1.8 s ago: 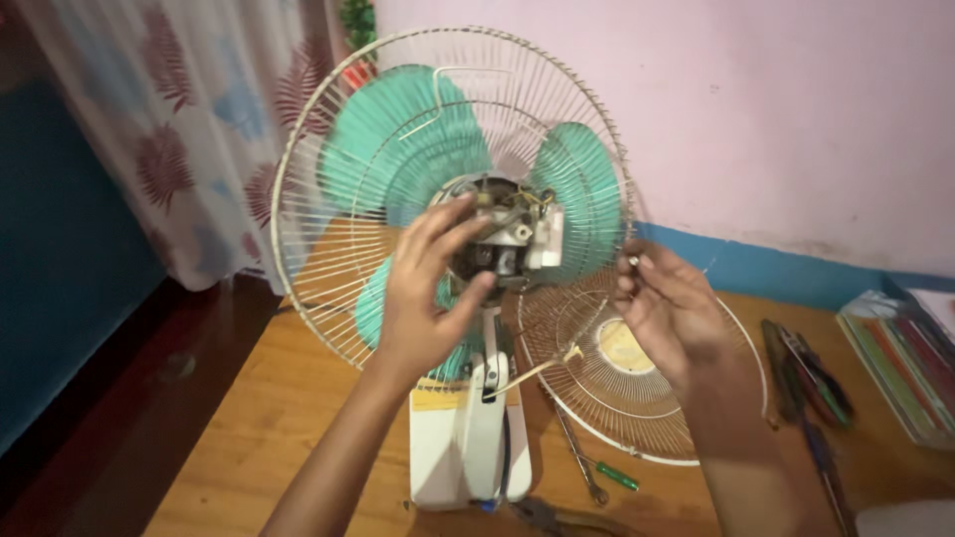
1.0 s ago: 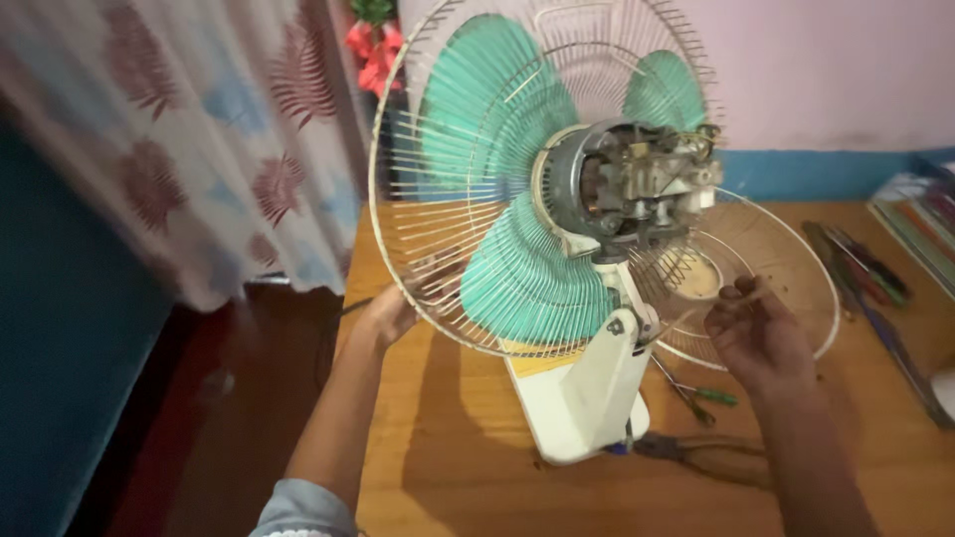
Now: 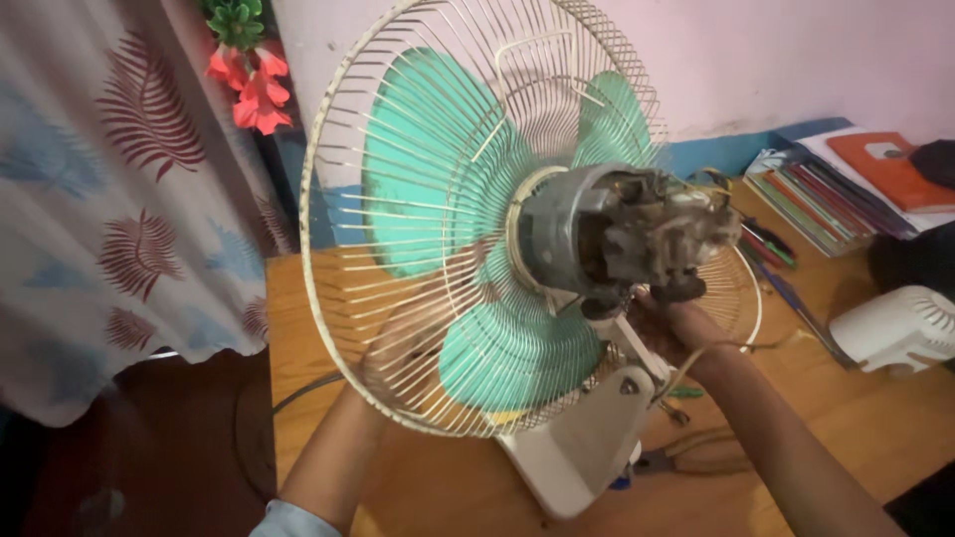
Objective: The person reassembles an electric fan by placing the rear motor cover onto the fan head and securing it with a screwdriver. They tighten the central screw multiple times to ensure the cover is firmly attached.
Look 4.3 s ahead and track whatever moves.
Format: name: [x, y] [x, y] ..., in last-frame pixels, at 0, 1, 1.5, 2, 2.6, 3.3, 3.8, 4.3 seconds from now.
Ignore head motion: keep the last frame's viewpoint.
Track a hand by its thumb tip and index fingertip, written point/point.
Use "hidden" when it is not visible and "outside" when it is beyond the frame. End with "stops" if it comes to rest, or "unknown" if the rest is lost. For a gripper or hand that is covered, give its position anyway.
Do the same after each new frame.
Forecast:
right hand: [640, 292]/[632, 291] [645, 296]/[632, 295] [656, 314]/[649, 299] [645, 294]/[632, 288] [643, 316]/[620, 318] [632, 301]/[616, 312] [636, 297]/[613, 312] [628, 292]/[604, 303]

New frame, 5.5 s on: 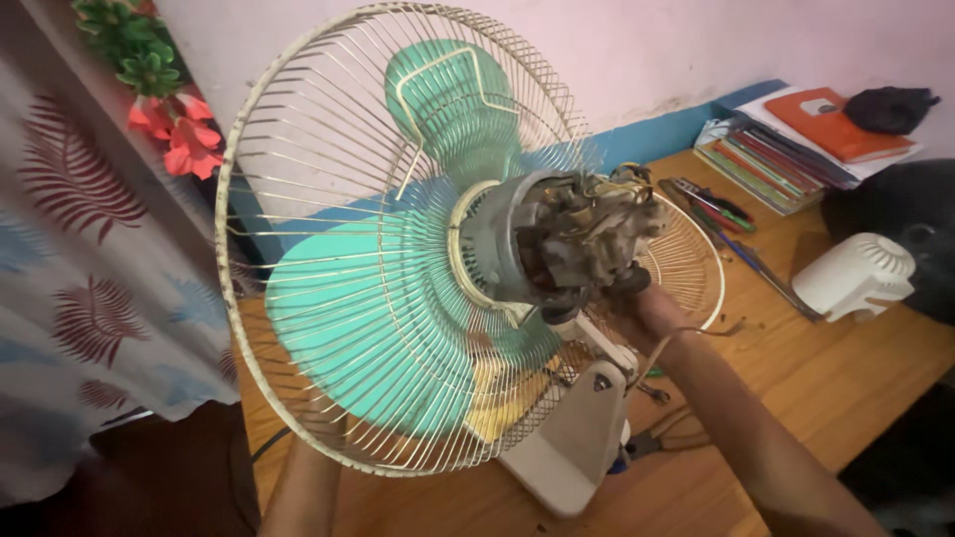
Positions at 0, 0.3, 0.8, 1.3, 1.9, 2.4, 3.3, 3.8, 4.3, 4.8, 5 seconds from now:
table fan with green blades: [489, 254] [461, 265] [413, 284] [416, 274] [431, 254] [441, 249] [460, 261] stops
white vented motor cover: [855, 277] [855, 277] [855, 277] [855, 277] [855, 277] [855, 277] [855, 277] [855, 277] [861, 270] [878, 232] [935, 188]
right hand: [623, 278]/[609, 274] [608, 257]/[594, 255] [603, 229]/[578, 236] [573, 219]/[542, 225] [576, 217]/[550, 218] [753, 205]/[774, 188] [838, 375]/[836, 397] [811, 327]/[791, 321] [865, 407]/[859, 404] [920, 321]/[911, 310] [953, 266]/[949, 261]

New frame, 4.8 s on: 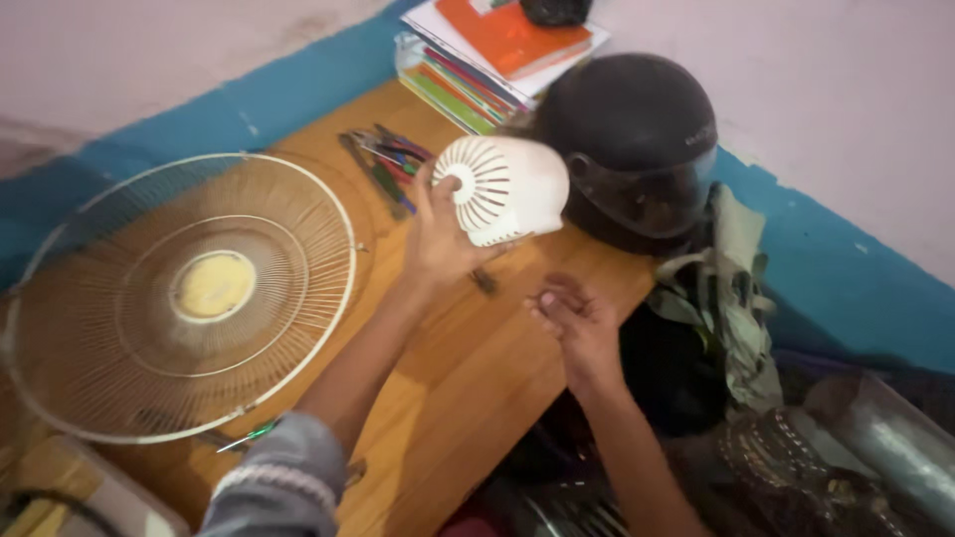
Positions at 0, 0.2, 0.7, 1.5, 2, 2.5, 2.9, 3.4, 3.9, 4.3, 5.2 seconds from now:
white vented motor cover: [500, 189] [393, 169] hidden hidden outside outside outside outside outside outside outside
left hand: [510, 246]/[450, 169] [409, 268]/[273, 169] unknown
right hand: [549, 296]/[548, 281] [531, 243]/[532, 235] [142, 290]/[133, 277] outside outside outside outside outside unknown

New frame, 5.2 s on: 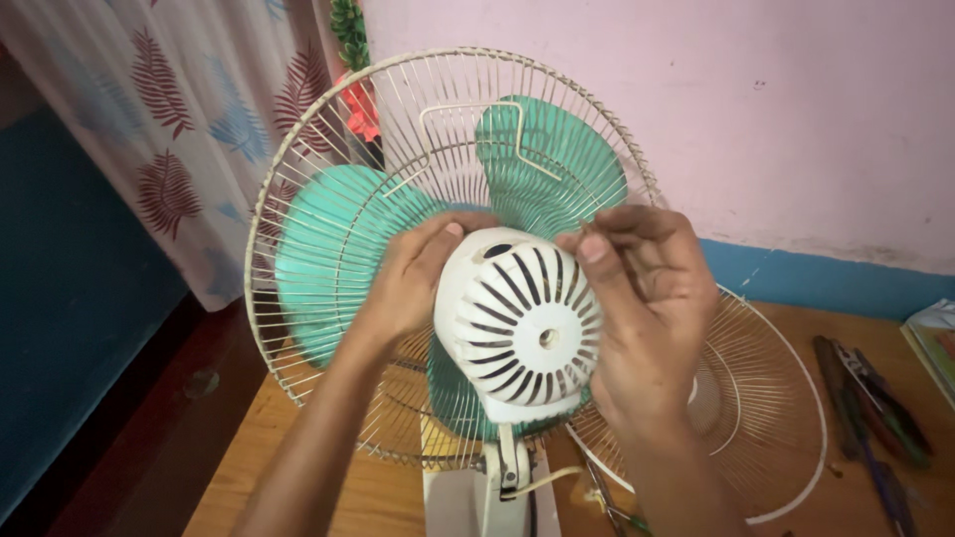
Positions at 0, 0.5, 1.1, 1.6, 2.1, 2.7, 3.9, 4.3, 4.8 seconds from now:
table fan with green blades: [480, 291] [481, 304] [481, 301] [479, 298] [478, 291] [472, 286] [471, 280] [468, 280] [441, 281]
white vented motor cover: [518, 322] [521, 330] [518, 332] [513, 330] [510, 327] [503, 316] [497, 311] [497, 306] [487, 302]
small metal screw: hidden [571, 241] [561, 342] [530, 346] [531, 340] [516, 333] stops
left hand: [456, 221]/[491, 222] [525, 247]/[563, 251] [495, 251]/[548, 245] [491, 253]/[551, 241] [482, 248]/[544, 242] [482, 239]/[538, 237] [474, 232]/[534, 227] [474, 229]/[532, 226] [456, 218]/[499, 218]
right hand: [586, 239]/[596, 224] [578, 265]/[588, 248] [577, 360]/[583, 345] [546, 365]/[555, 356] [547, 355]/[549, 337] [554, 341]/[574, 312] [525, 328]/[553, 305] [546, 327]/[557, 314] [759, 459]/[762, 455]

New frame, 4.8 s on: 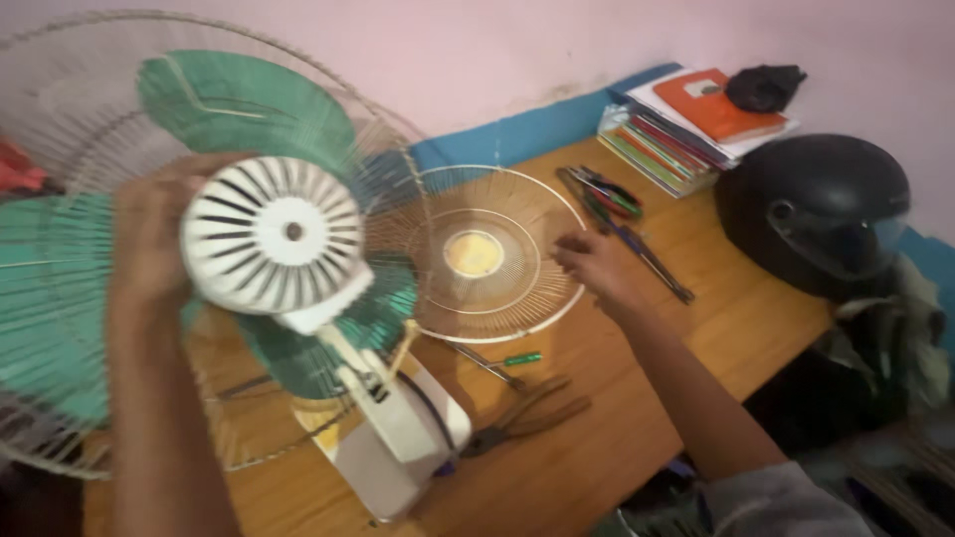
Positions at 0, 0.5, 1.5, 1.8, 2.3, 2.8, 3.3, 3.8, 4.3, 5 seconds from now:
table fan with green blades: [239, 268] [250, 276] [245, 267] [238, 265] [240, 253] [207, 263] [192, 257] [185, 252] stops
white vented motor cover: [278, 242] [216, 241] [285, 232] [291, 231] [301, 228] [281, 239] [272, 239] stops
small green-handled screwdriver: [510, 361] [510, 361] [489, 267] [371, 251] [355, 227] [347, 226] [349, 224] [341, 214] [345, 216] [318, 223]
left hand: [188, 178]/[237, 163] [135, 197]/[188, 182] [191, 173]/[235, 153] [200, 170]/[244, 148] [213, 169]/[255, 149] [269, 192]/[285, 158] [296, 222]/[313, 184] [291, 218]/[310, 183] [297, 223]/[309, 190] [296, 231]/[318, 219]
right hand: [553, 250]/[555, 248] [545, 339]/[542, 336] [519, 274]/[514, 248] [391, 256]/[389, 232] [392, 238]/[382, 213] [386, 237]/[376, 212] [387, 237]/[376, 208] [358, 212]/[392, 211] [368, 227]/[378, 202] [378, 240]/[345, 216]

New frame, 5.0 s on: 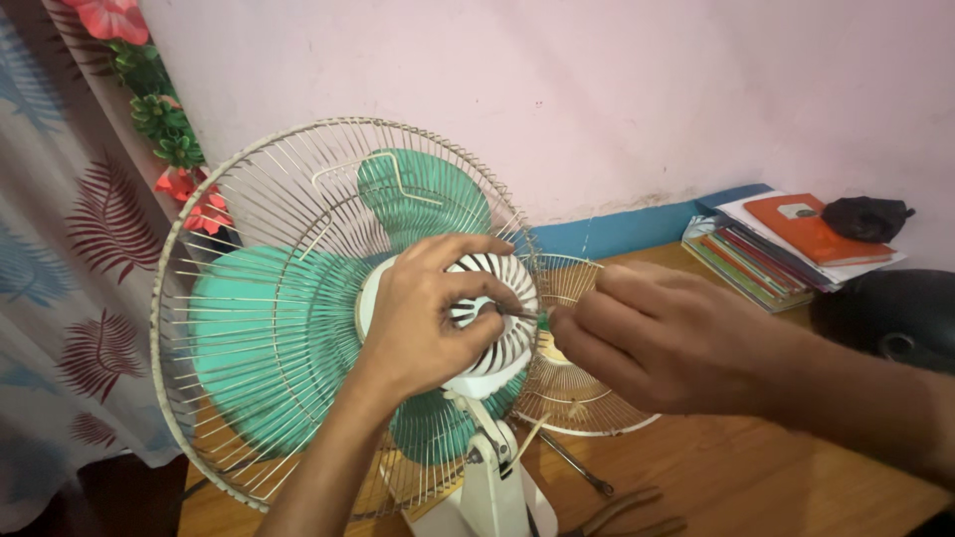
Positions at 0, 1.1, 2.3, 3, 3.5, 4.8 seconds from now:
small green-handled screwdriver: [543, 319] [541, 326] [568, 313] [543, 328] [560, 332] [528, 288]
left hand: [493, 318]/[513, 310] [494, 322]/[502, 312] [501, 324]/[502, 313] [495, 333]/[504, 316] [487, 335]/[502, 282] [494, 333]/[483, 237]
right hand: [581, 340]/[563, 316] [600, 361]/[580, 335] [557, 352]/[585, 331] [586, 353]/[571, 321] [531, 347]/[539, 324] [507, 318]/[511, 297]

